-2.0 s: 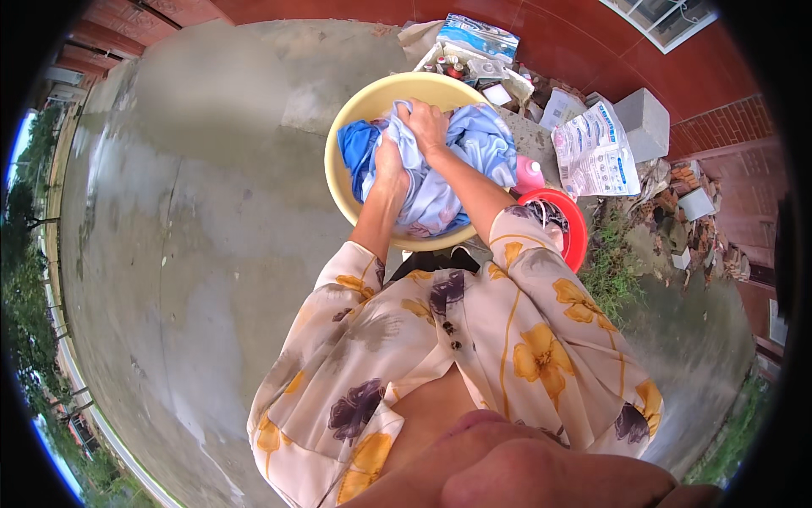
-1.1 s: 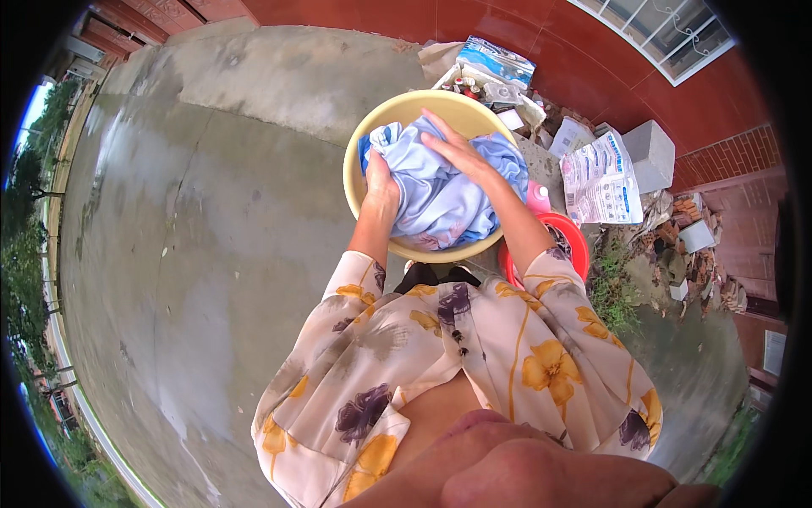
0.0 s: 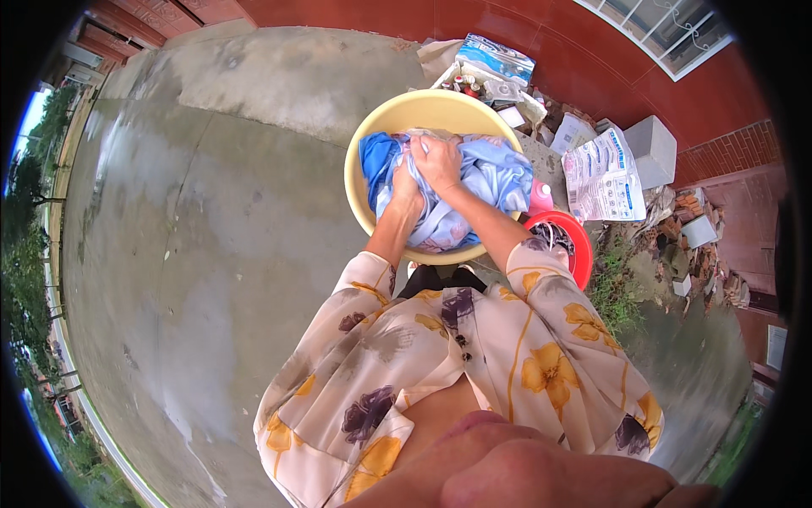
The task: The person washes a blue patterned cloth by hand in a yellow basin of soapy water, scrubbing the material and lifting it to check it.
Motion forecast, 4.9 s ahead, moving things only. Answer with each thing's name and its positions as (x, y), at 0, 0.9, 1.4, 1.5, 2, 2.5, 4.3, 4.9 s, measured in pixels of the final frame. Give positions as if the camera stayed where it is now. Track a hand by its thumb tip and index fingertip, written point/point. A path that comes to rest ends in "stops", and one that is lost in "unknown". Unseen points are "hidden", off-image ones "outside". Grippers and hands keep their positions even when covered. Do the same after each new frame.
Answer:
light blue floral cloth: (444, 188) (445, 192) (440, 198) (447, 194) (447, 194) (439, 177) (433, 164) (420, 164)
left hand: (408, 149)/(423, 147) (412, 146)/(426, 144) (396, 153)/(419, 146) (417, 149)/(429, 149) (413, 148)/(430, 147) (403, 158)/(374, 128) (327, 180)/(338, 186) (363, 174)/(368, 167)
right hand: (410, 143)/(418, 153) (420, 132)/(428, 142) (403, 140)/(410, 148) (423, 134)/(428, 144) (421, 141)/(427, 147) (467, 178)/(472, 171) (525, 51)/(519, 57) (377, 203)/(385, 200)

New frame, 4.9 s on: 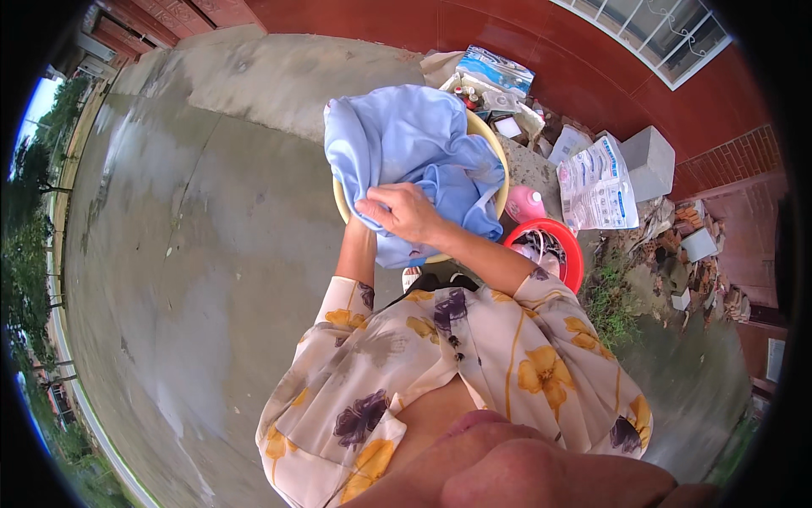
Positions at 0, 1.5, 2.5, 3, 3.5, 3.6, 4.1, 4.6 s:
light blue floral cloth: (414, 163) (422, 160) (409, 170) (442, 169) (442, 174) (441, 177) (438, 176) (438, 201)
left hand: (361, 170)/(368, 165) (406, 170)/(412, 160) (346, 154)/(383, 151) (417, 138)/(424, 127) (455, 207)/(448, 177) (421, 190)/(400, 157) (380, 155)/(374, 137) (410, 187)/(405, 161)
right hand: (368, 193)/(377, 192) (415, 158)/(421, 154) (373, 169)/(375, 174) (480, 107)/(471, 101) (461, 136)/(464, 124) (464, 116)/(460, 114) (392, 233)/(382, 217) (424, 160)/(437, 129)

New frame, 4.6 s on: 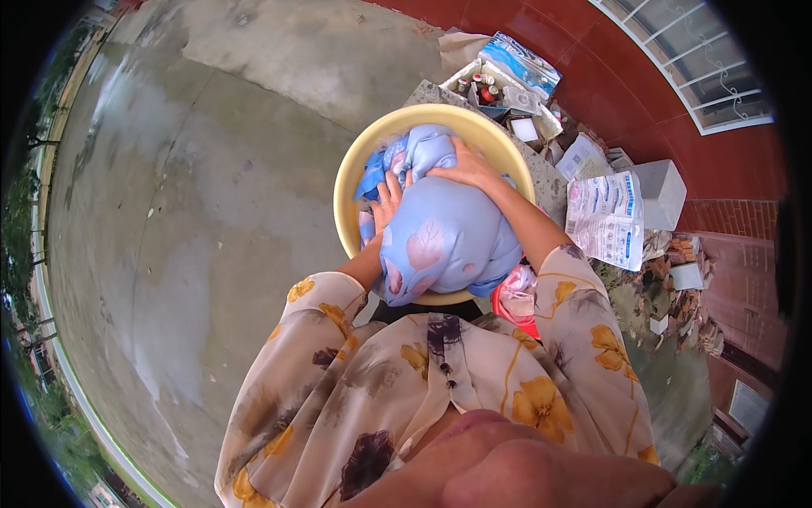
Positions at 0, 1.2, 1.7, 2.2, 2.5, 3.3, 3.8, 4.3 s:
light blue floral cloth: (440, 222) (444, 236) (439, 227) (430, 215) (437, 241) (443, 232) (441, 226) (447, 224)
left hand: (411, 202)/(408, 171) (429, 212)/(416, 179) (438, 203)/(424, 177) (403, 156)/(405, 148) (418, 169)/(400, 147) (425, 197)/(419, 183) (404, 129)/(401, 131) (422, 203)/(423, 179)
right hand: (431, 174)/(450, 135) (443, 199)/(458, 155) (432, 168)/(449, 151) (435, 146)/(447, 135) (428, 228)/(432, 215) (449, 168)/(454, 157) (432, 186)/(429, 167) (431, 175)/(454, 137)

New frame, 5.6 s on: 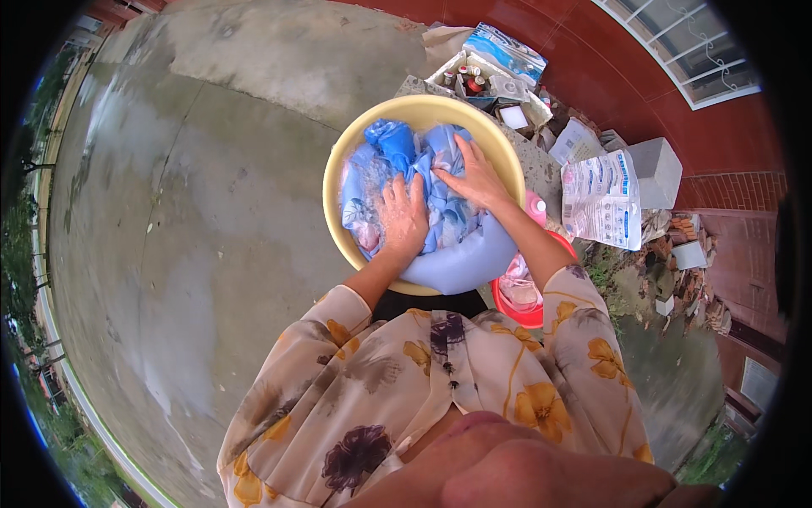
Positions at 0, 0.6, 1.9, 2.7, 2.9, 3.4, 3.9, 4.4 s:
light blue floral cloth: (438, 213) (436, 210) (434, 198) (439, 214) (440, 206) (435, 203) (425, 201) (437, 208)
left hand: (422, 205)/(417, 175) (427, 174)/(415, 158) (428, 183)/(418, 171) (409, 182)/(397, 158) (418, 198)/(409, 168) (425, 177)/(412, 161) (392, 124)/(393, 128) (421, 196)/(412, 171)
right hand: (440, 171)/(462, 136) (451, 147)/(459, 142) (427, 162)/(435, 157) (424, 193)/(422, 169) (428, 180)/(439, 133) (433, 157)/(444, 148) (414, 149)/(427, 146) (426, 170)/(444, 127)

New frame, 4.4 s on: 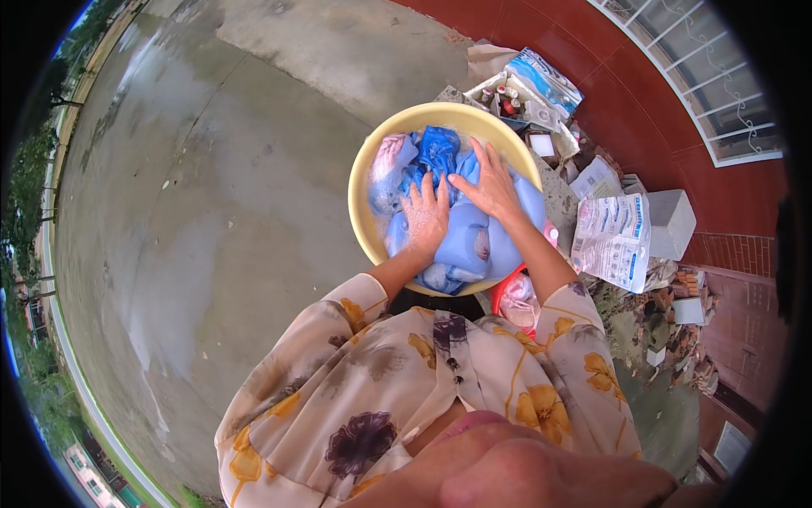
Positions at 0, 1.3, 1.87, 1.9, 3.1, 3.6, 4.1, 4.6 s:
left hand: (443, 202)/(440, 176) (438, 206)/(434, 176) (452, 211)/(454, 192) (451, 210)/(454, 191) (442, 178)/(440, 158) (460, 139)/(457, 154) (432, 188)/(424, 157) (449, 199)/(439, 168)
right hand: (453, 178)/(478, 141) (466, 196)/(474, 157) (452, 173)/(460, 169) (453, 172)/(460, 169) (462, 174)/(473, 166) (494, 168)/(496, 166) (442, 208)/(446, 171) (443, 171)/(454, 164)

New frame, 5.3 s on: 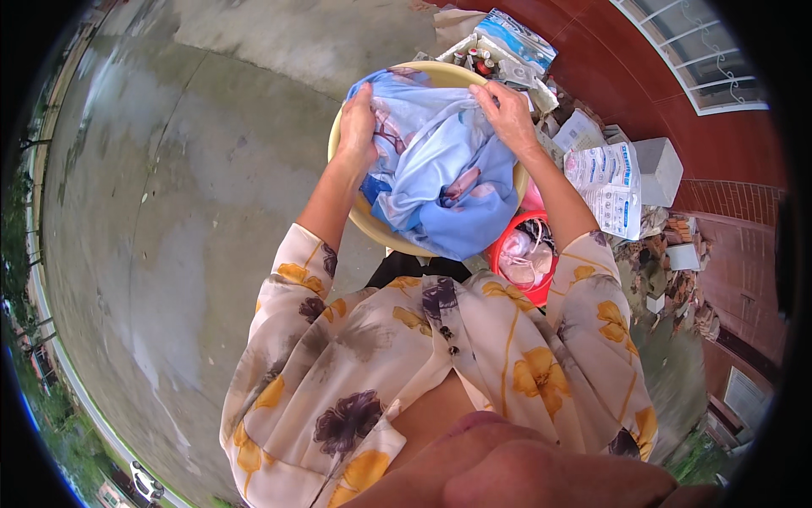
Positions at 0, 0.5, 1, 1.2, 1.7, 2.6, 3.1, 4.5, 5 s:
light blue floral cloth: (438, 165) (433, 157) (448, 140) (457, 129) (428, 138) (420, 178) (448, 157) (425, 167) (499, 127)
left hand: (366, 86)/(386, 90) (333, 74)/(353, 75) (356, 69)/(350, 69) (384, 104)/(361, 82) (300, 10)/(324, 12) (354, 175)/(327, 145) (325, 51)/(342, 61) (265, 28)/(299, 9) (287, 73)/(300, 41)
right hand: (471, 95)/(479, 97) (509, 142)/(506, 132) (577, 52)/(559, 32) (564, 5)/outside (500, 111)/(494, 102) (432, 170)/(436, 146) (594, 81)/(582, 67) (467, 141)/(465, 128) unknown

